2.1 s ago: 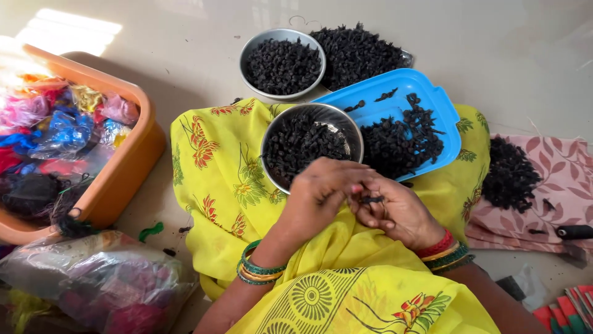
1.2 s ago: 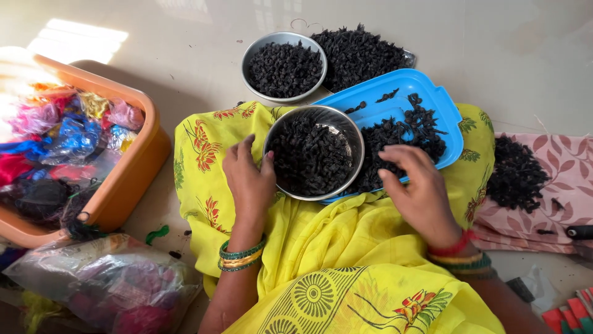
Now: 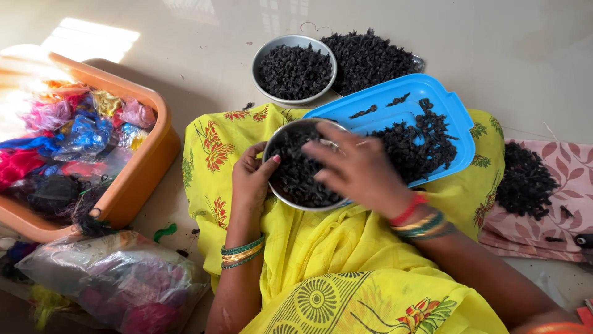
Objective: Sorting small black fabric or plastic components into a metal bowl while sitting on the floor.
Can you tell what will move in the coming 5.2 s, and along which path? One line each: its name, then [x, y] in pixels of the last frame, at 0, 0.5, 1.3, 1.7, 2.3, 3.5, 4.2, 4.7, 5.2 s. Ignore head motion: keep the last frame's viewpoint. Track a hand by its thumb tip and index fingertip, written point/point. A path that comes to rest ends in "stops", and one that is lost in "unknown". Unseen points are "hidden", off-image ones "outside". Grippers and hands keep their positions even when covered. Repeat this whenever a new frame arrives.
steel bowl of black pieces: [311, 164] [261, 128] [262, 125] [312, 144] [318, 152] [340, 167] [318, 167] [310, 168] [313, 161]
blue plastic tray with black pieces: [393, 136] [385, 145] [388, 140] [358, 161] [358, 161] [353, 158] stops
left hand: [278, 156]/[274, 144] [239, 153]/[223, 139] [234, 153]/[218, 140] [265, 151]/[257, 132] [272, 151]/[268, 133] [294, 156]/[295, 145] [273, 160]/[267, 152] [266, 159]/[260, 155] [304, 158]/[296, 143]
right hand: [323, 176]/[313, 145] [459, 133]/[471, 125] [464, 143]/[466, 122] [420, 152]/[420, 134] [414, 149]/[428, 133] [352, 178]/[338, 172] [349, 158]/[343, 151] [342, 167]/[335, 160] [360, 162]/[354, 158]

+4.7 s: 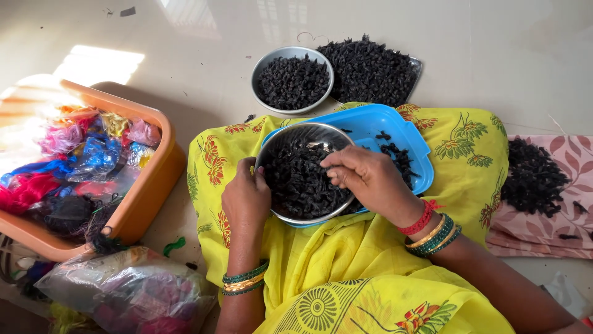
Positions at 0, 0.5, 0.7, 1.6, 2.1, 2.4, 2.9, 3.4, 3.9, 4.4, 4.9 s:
small black fabric piece: hidden [351, 163] [343, 174] hidden hidden hidden hidden hidden hidden hidden hidden
left hand: [261, 167]/[256, 163] [296, 165]/[287, 150] [344, 189]/[340, 170] [287, 166]/[291, 165] [258, 163]/[257, 162] [270, 168]/[269, 165] [283, 172]/[281, 168] [281, 169]/[279, 166] [263, 164]/[259, 163] [274, 168]/[270, 166] [284, 171]/[279, 171]
right hand: [334, 171]/[327, 165] [350, 165]/[344, 162] [346, 176]/[346, 170] [363, 170]/[361, 162] [367, 165]/[360, 163] [344, 186]/[330, 180] [314, 180]/[311, 174] [332, 161]/[332, 159] [349, 153]/[347, 150] [350, 153]/[349, 147] [346, 159]/[344, 155]

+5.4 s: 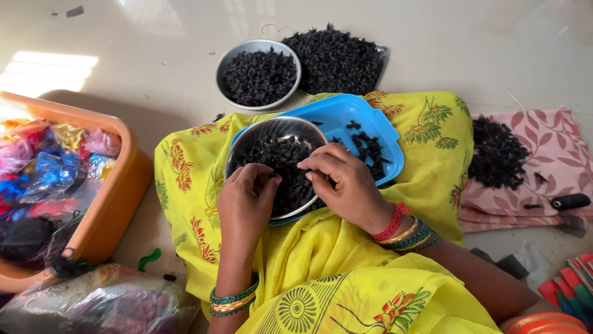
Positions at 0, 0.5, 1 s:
left hand: [277, 179]/[269, 173] [260, 165]/[258, 164] [255, 164]/[248, 158]
right hand: [310, 174]/[302, 165] [340, 172]/[331, 166] [474, 163]/[511, 141]

